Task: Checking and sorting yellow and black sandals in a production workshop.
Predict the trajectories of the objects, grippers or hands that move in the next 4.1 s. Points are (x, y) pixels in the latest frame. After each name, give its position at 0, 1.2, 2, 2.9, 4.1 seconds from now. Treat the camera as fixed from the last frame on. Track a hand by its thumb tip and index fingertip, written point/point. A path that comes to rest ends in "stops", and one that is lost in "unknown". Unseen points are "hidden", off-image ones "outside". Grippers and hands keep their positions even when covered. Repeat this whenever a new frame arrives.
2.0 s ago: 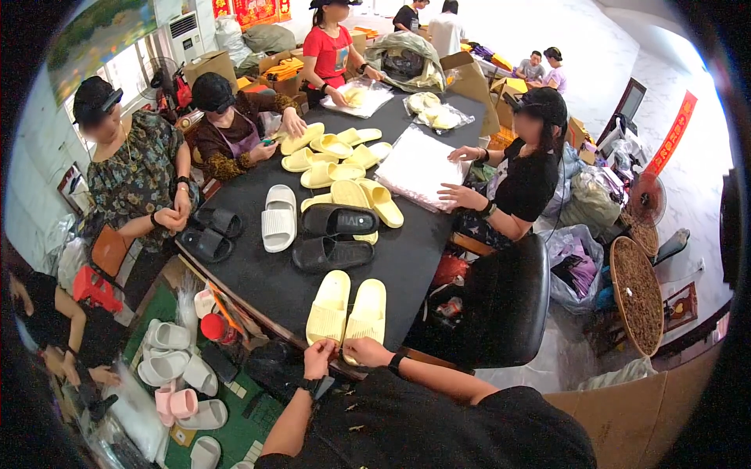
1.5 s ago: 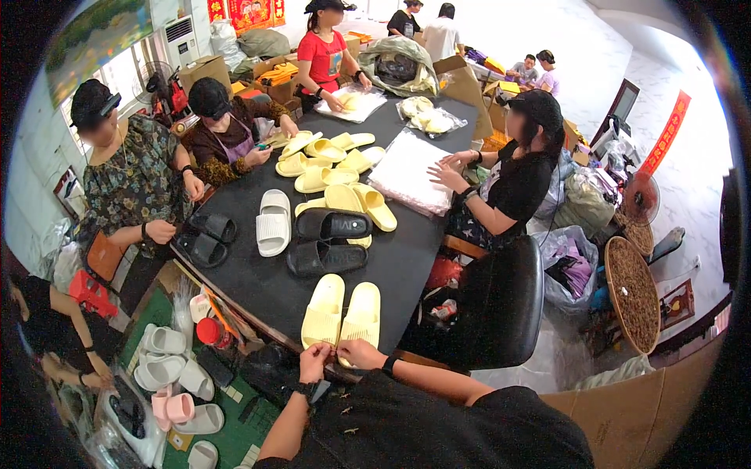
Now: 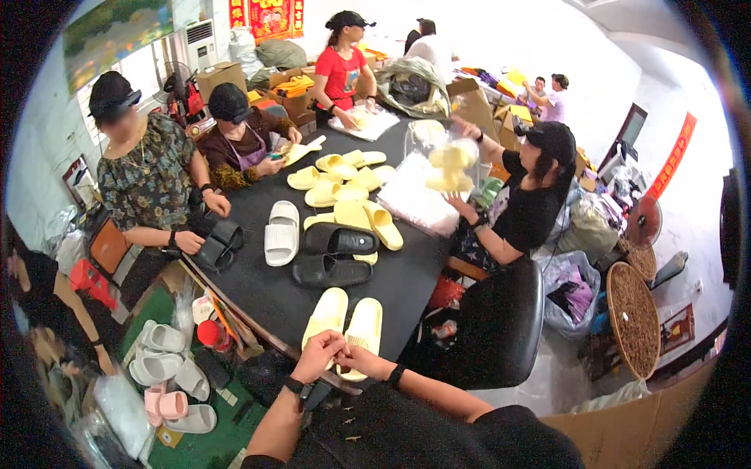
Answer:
yellow slide sandal: (325, 320) (156, 356) outside stops
yellow slide sandal: (363, 331) (180, 328) (170, 458) stops
black slide sandal: (331, 271) (331, 271) (309, 284) (369, 344) (369, 344)
black slide sandal: (340, 239) (340, 239) (340, 239) (331, 304) (337, 329)
thin plastic tag fasteners: hidden (416, 333) hidden (420, 310) (382, 270)
left hand: (342, 341)/(343, 344) (180, 359)/(168, 346) (226, 445)/(217, 438) (308, 327)/(318, 306) (316, 366)/(317, 359)
right hand: (336, 358)/(334, 360) (420, 324)/(417, 333) (321, 283)/(323, 291) (421, 304)/(418, 311) (381, 271)/(384, 280)

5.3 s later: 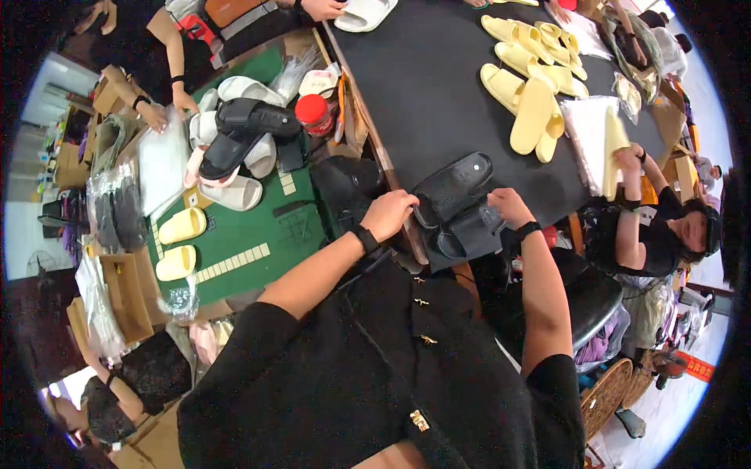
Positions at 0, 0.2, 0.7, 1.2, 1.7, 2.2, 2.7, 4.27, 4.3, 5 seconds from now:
thin plastic tag fasteners: (490, 195) (484, 194) (474, 190) (472, 190) (481, 202) (486, 208) (485, 209) hidden hidden hidden
left hand: (411, 209)/(416, 204) (412, 206)/(419, 200) (421, 214)/(424, 212) (428, 223)/(426, 220) (436, 231)/(437, 226) (444, 252)/(449, 246) (441, 247)/(438, 241) (435, 215)/(435, 217) (434, 215)/(434, 217) (432, 222)/(433, 221)
right hand: (490, 195)/(493, 207) (483, 197)/(488, 206) (475, 190)/(480, 193) (473, 189)/(479, 199) (483, 204)/(484, 207) (482, 214)/(482, 216) (481, 213)/(481, 215) (441, 231)/(441, 230) (440, 230)/(441, 229) (435, 230)/(435, 232)

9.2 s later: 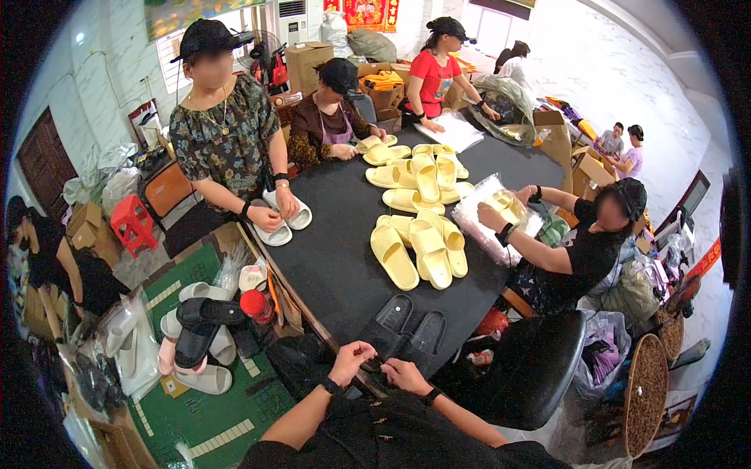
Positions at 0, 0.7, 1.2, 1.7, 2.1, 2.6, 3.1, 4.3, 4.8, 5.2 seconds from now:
black slide sandal: (422, 341) (422, 341) (421, 361) (259, 319) (171, 426) (171, 426) (171, 426) hidden hidden hidden
black slide sandal: (385, 326) (386, 324) (394, 341) (239, 344) (166, 446) (166, 446) (166, 446) hidden hidden hidden
yellow slide sandal: (394, 258) (394, 258) (394, 258) (394, 258) (394, 258) (348, 322) (375, 323) (131, 442) stops
yellow slide sandal: (431, 253) (431, 253) (431, 253) (431, 253) (406, 278) (365, 316) (393, 343) (149, 452) stops
thin plastic tag fasteners: hidden hidden (509, 341) hidden hidden hidden hidden hidden hidden (450, 343)
left hand: (373, 351)/(374, 351) (396, 334)/(396, 327) (408, 367)/(418, 358) (255, 358)/(247, 343) (225, 433)/(215, 427) (259, 397)/(249, 385) (390, 345)/(369, 317) (289, 454)/(291, 453) (309, 421)/(315, 420) (309, 421)/(309, 422)
right hand: (385, 366)/(387, 366) (455, 347)/(449, 357) (507, 341)/(498, 347) (457, 295)/(452, 291) (426, 229)/(420, 223) (404, 307)/(402, 315) (420, 349)/(420, 357) (387, 337)/(384, 344) (434, 346)/(433, 356) (453, 348)/(452, 358)

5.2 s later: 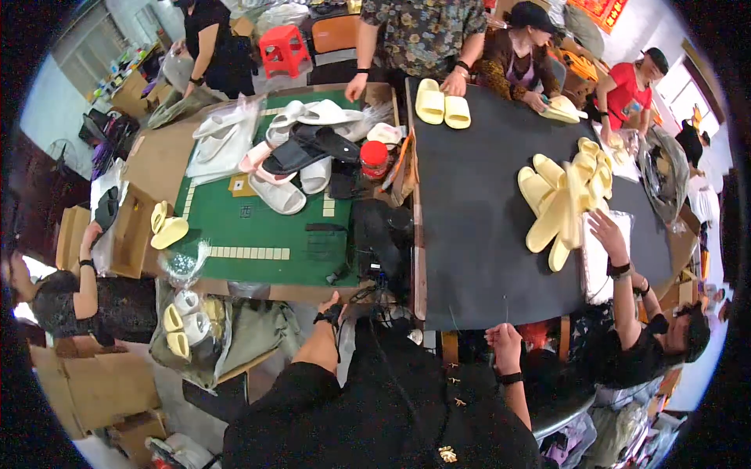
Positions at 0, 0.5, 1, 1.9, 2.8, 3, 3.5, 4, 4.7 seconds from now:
yellow slide sandal: hidden (505, 202) (505, 202) (462, 263) (469, 295) (469, 295) (466, 297) (479, 280) (478, 284)
yellow slide sandal: hidden (538, 201) (538, 205) (506, 262) (490, 248) (490, 248) (495, 249) (468, 245) (466, 255)
thin plastic tag fasteners: (506, 317) (506, 321) hidden hidden (563, 289) (556, 286) (538, 279) (520, 272) (554, 255)
left hand: (334, 291)/(332, 293) (330, 300)/(336, 304) (324, 323)/(322, 319) (446, 291)/(444, 251) (423, 285)/(424, 274) (437, 264)/(444, 254) (473, 256)/(492, 246) (471, 267)/(470, 259) (470, 256)/(478, 240)
right hand: (504, 323)/(496, 331) (523, 302)/(514, 304) (533, 230)/(532, 229) (547, 282)/(543, 289) (554, 296)/(545, 298) (533, 331)/(526, 331) (494, 314)/(485, 312) (517, 277)/(508, 274) (553, 262)/(541, 264)

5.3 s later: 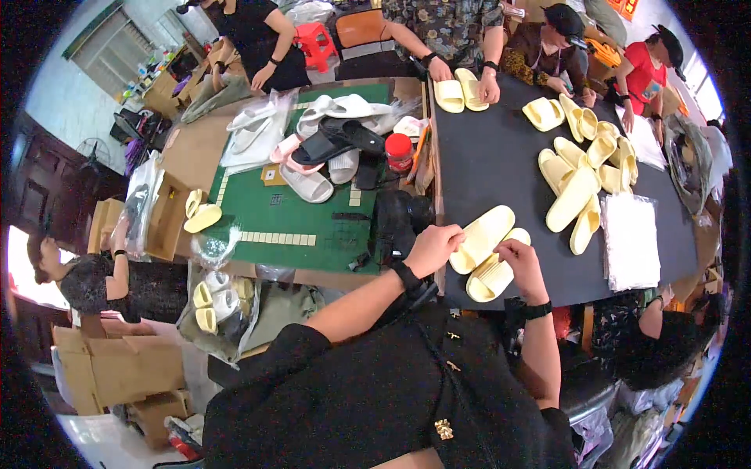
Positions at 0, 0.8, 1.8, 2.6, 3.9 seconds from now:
thin plastic tag fasteners: (496, 250) (552, 221) (549, 223) (528, 225) (501, 245)
left hand: (462, 237)/(460, 240) (449, 248)/(453, 245) (443, 260)/(446, 260) (438, 263)/(441, 264) (462, 264)/(464, 263)
right hand: (501, 248)/(498, 250) (553, 224)/(550, 225) (552, 222)/(550, 227) (533, 225)/(530, 231) (505, 244)/(505, 250)

